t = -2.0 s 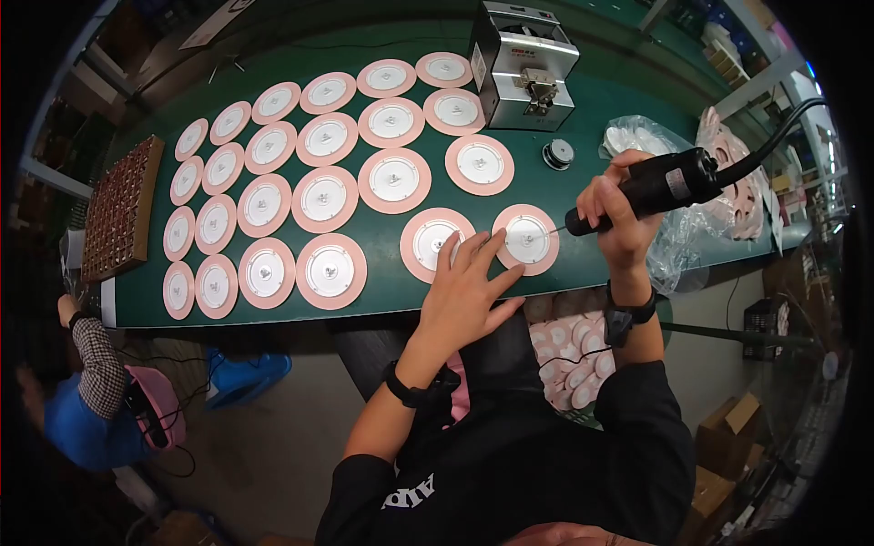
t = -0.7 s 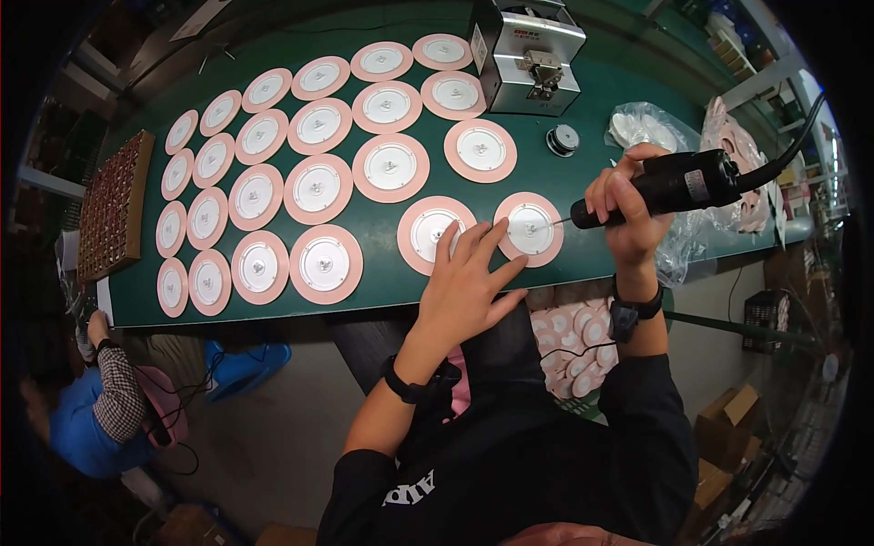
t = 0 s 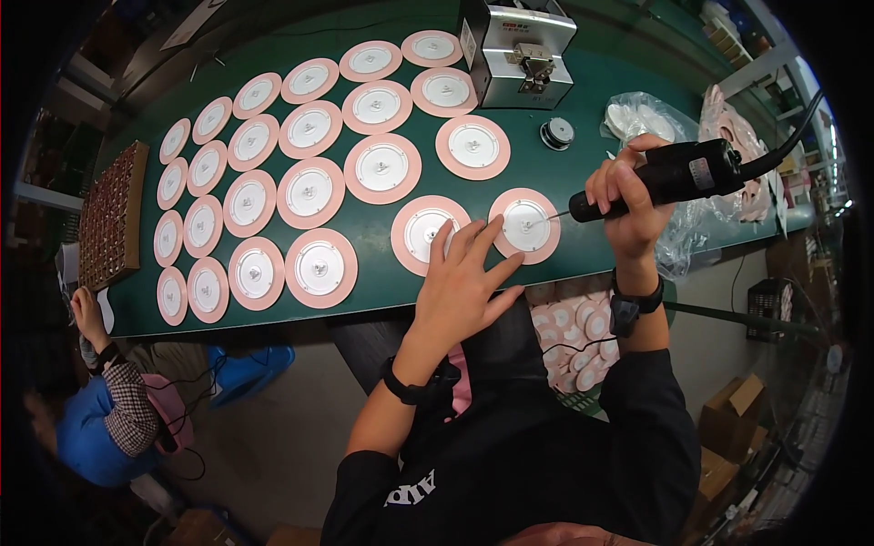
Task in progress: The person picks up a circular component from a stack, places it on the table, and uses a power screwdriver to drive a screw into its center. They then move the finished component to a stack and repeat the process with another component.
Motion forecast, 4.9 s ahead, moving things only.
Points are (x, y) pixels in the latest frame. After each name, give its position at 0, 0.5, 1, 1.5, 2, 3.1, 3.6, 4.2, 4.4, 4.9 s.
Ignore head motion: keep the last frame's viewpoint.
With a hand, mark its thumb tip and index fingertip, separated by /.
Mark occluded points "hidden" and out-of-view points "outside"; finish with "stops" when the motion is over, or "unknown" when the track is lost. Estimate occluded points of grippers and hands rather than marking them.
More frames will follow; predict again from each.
black electric screwdriver: (664, 177) (660, 177) (664, 178) (650, 173) (661, 180) (675, 208) (676, 200) (665, 185) (654, 192) (604, 235)
right hand: (621, 171)/(631, 138) (616, 169)/(626, 137) (625, 168)/(633, 138) (598, 166)/(615, 159) (619, 174)/(635, 142) (635, 194)/(652, 166) (639, 191)/(657, 166) (626, 182)/(639, 152) (605, 199)/(625, 157) (578, 324)/(533, 290)

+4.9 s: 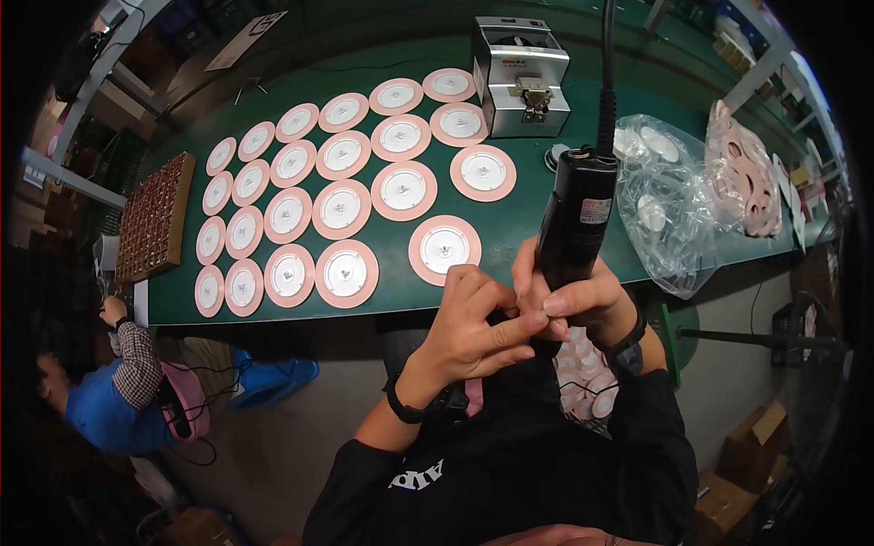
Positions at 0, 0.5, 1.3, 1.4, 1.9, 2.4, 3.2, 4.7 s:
black electric screwdriver: (574, 232) (574, 248) (587, 263) (588, 263) (589, 266) (588, 250) (649, 184) (600, 213)
pink-rimmed white disc: (445, 250) (445, 250) (445, 250) (445, 250) (445, 250) (445, 250) (445, 250) (510, 246)
left hand: (533, 353)/(550, 316) (525, 354)/(547, 326) (523, 368)/(549, 340) (523, 366)/(548, 338) (521, 382)/(553, 343) (489, 372)/(548, 330) (473, 309)/(467, 280) (513, 284)/(516, 259)
right hand: (552, 309)/(515, 283) (552, 333)/(527, 317) (560, 350)/(546, 336) (558, 350)/(545, 335) (551, 357)/(537, 333) (557, 332)/(528, 319) (614, 185)/(614, 159) (545, 219)/(563, 204)

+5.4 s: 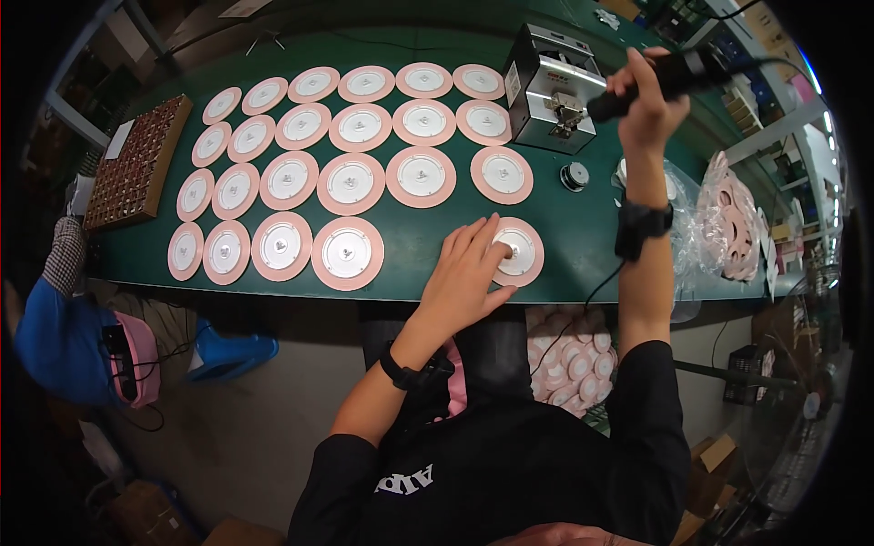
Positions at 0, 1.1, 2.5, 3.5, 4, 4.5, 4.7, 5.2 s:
black electric screwdriver: (664, 82) (641, 220) (636, 219) (632, 187) (606, 172) (589, 165) (573, 159) (553, 128)
left hand: (510, 287)/(507, 258) (515, 294)/(508, 231) (512, 292)/(506, 249) unknown
right hand: (634, 58)/(644, 52) (602, 208)/(614, 194) (597, 207)/(609, 188) (595, 178)/(601, 150) (563, 169)/(573, 153) (539, 170)/(548, 148) (521, 174)/(528, 148) (515, 139)/(523, 119)

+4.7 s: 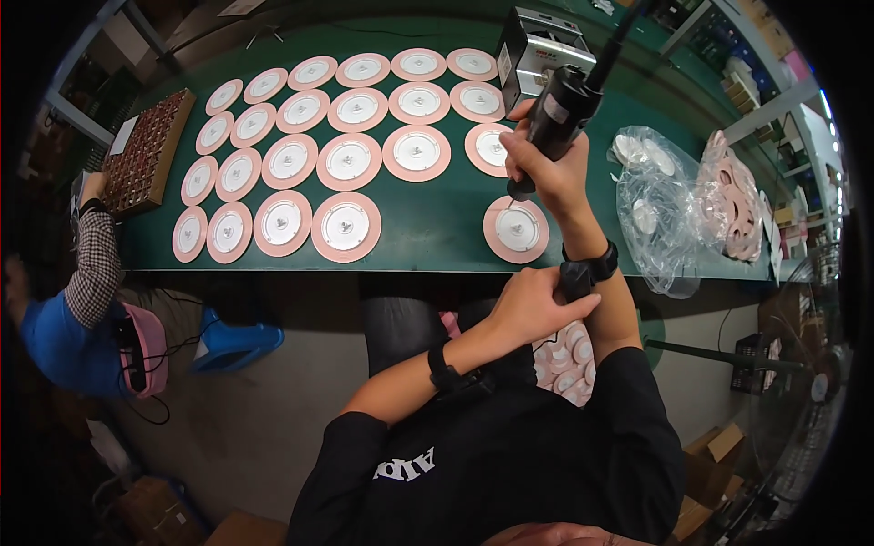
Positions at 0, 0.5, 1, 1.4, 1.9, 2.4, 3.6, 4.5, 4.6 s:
black electric screwdriver: (556, 123) (535, 96) (575, 122) (579, 142) (576, 143) (608, 135) (592, 194) (734, 187) (719, 129)
left hand: (591, 301)/(562, 296) (582, 265)/(548, 272) (493, 221)/(477, 212) (501, 262)/(499, 201) (503, 263)/(499, 201) (503, 261)/(496, 203) (504, 259)/(497, 201) (545, 263)/(542, 209) (517, 213)/(498, 165)
right hand: (505, 139)/(512, 116) (499, 108)/(506, 91) (528, 132)/(530, 106) (525, 150)/(532, 119) (522, 151)/(535, 136) (563, 121)/(574, 109) (538, 192)/(558, 170) (715, 142)/(729, 121) (685, 91)/(703, 75)

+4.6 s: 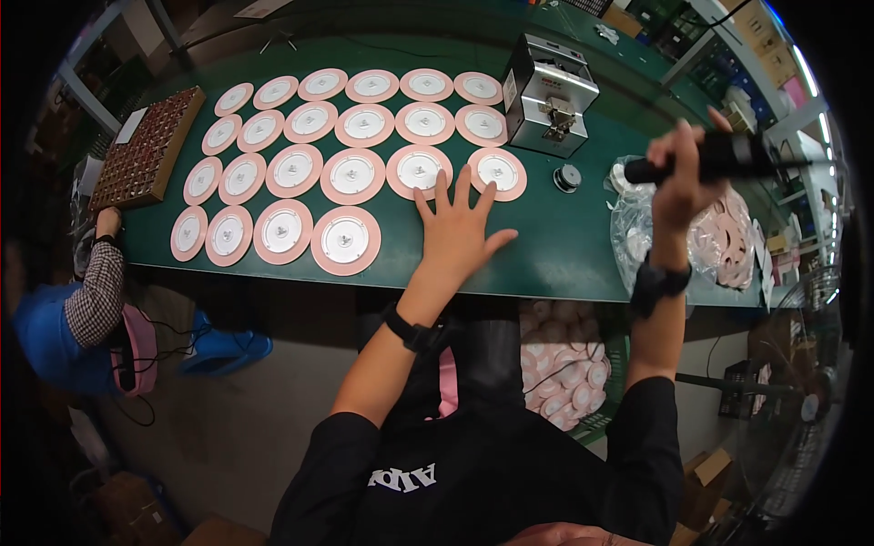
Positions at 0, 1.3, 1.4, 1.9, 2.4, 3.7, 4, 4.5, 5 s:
black electric screwdriver: (710, 158) (618, 201) (608, 200) (631, 165) (623, 84) (599, 185) (595, 183) (634, 71) (611, 187)
pink-rimmed white disc: (496, 173) (512, 234) (519, 239) stops
pink-rimmed white disc: (419, 172) (442, 203) stops
left hand: (512, 238)/(495, 190) (499, 293)/(503, 255) (497, 292)/(501, 255) (492, 288)/(491, 246) (486, 279)/(485, 243) (500, 286)/(494, 245) unknown
right hand: (679, 123)/(697, 107) (572, 190)/(590, 175) (564, 189)/(583, 178) (597, 152)/(610, 136) (600, 77)/(609, 72) (559, 178)/(577, 163) (553, 176)/(572, 161) (598, 59)/(612, 52) (562, 183)/(582, 157)

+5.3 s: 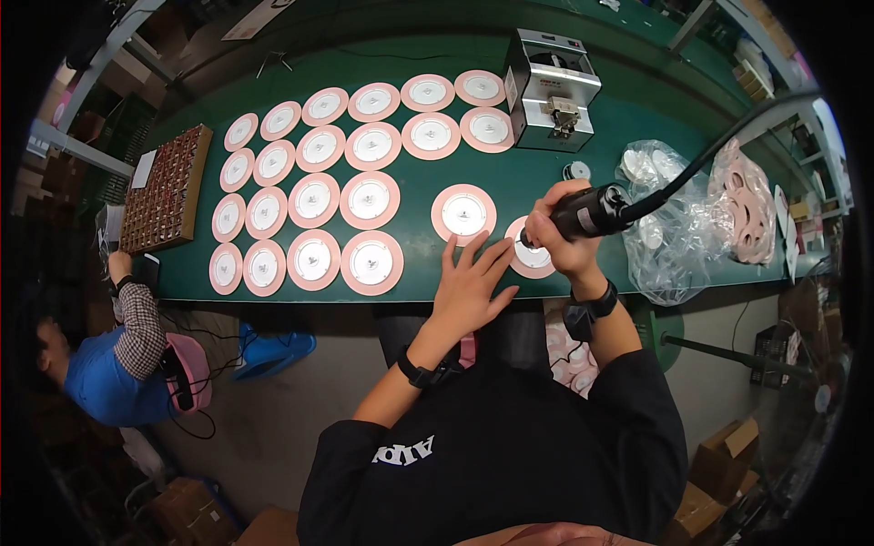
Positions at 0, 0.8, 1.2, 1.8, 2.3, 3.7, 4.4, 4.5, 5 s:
black electric screwdriver: (580, 217) (634, 63) (651, 177) (612, 267) (600, 252) (652, 80) (620, 202) (636, 183) (626, 63)
pink-rimmed white disc: (463, 214) (463, 214) (463, 214) (463, 214) (463, 214) (507, 231) stops
right hand: (533, 216)/(552, 198) (599, 50)/(611, 43) (608, 164)/(621, 146) (563, 253)/(582, 237) (547, 251)/(566, 238) (614, 64)/(626, 52) (576, 193)/(591, 165) (590, 168)/(606, 144) (595, 50)/(607, 44)

